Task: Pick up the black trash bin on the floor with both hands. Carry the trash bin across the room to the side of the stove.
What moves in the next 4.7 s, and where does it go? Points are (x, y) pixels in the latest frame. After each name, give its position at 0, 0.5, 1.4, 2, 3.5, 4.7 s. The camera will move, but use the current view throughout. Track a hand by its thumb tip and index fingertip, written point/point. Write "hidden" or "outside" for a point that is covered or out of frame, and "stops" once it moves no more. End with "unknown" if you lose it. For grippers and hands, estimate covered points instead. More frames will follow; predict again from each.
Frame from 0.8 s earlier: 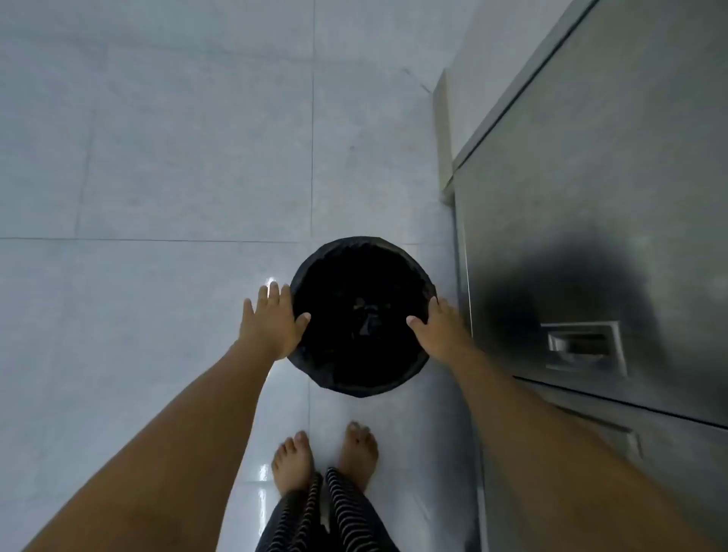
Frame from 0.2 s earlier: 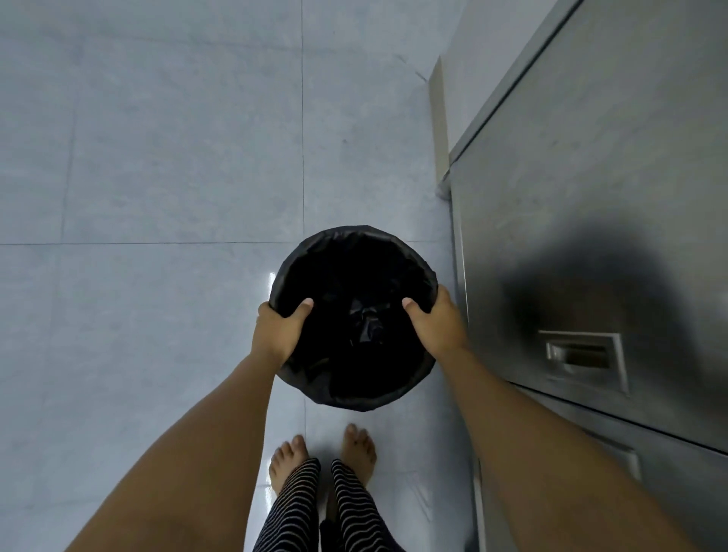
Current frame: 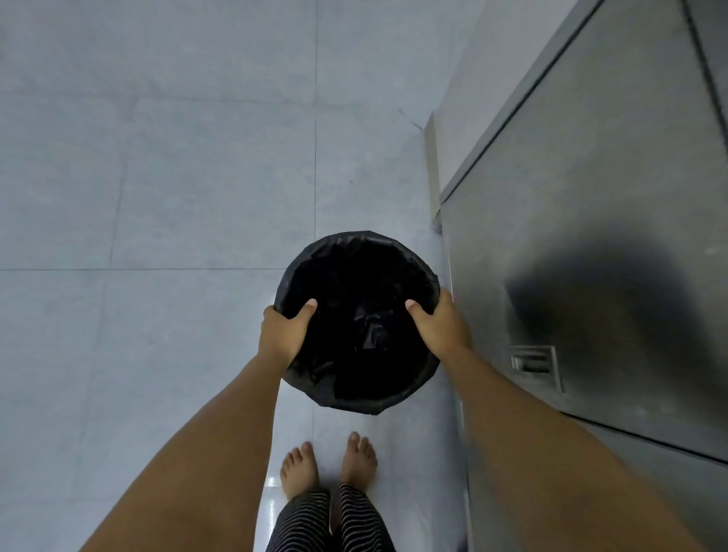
black trash bin with liner: (358, 322) (356, 233) outside outside outside outside
left hand: (313, 297)/(285, 308) (247, 139)/(205, 188) outside outside outside outside
right hand: (407, 298)/(425, 293) (459, 178)/(485, 187) outside outside outside outside

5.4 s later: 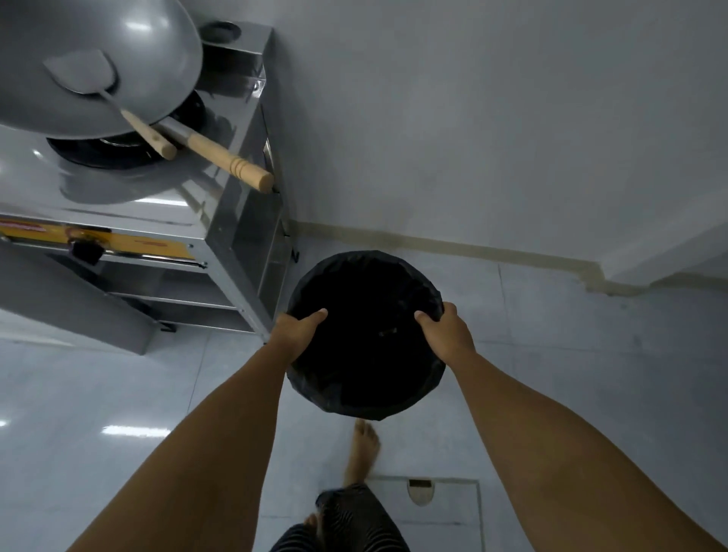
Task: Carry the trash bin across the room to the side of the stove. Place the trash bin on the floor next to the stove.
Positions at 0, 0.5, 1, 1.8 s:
black trash bin with liner: (365, 335) (347, 302) (346, 307) (349, 276)
left hand: (329, 305)/(303, 312) (322, 287)/(303, 296) (319, 297)/(299, 297) (323, 281)/(308, 270)
right hand: (417, 309)/(436, 308) (378, 288)/(389, 287) (375, 296)/(391, 292) (377, 282)/(392, 272)

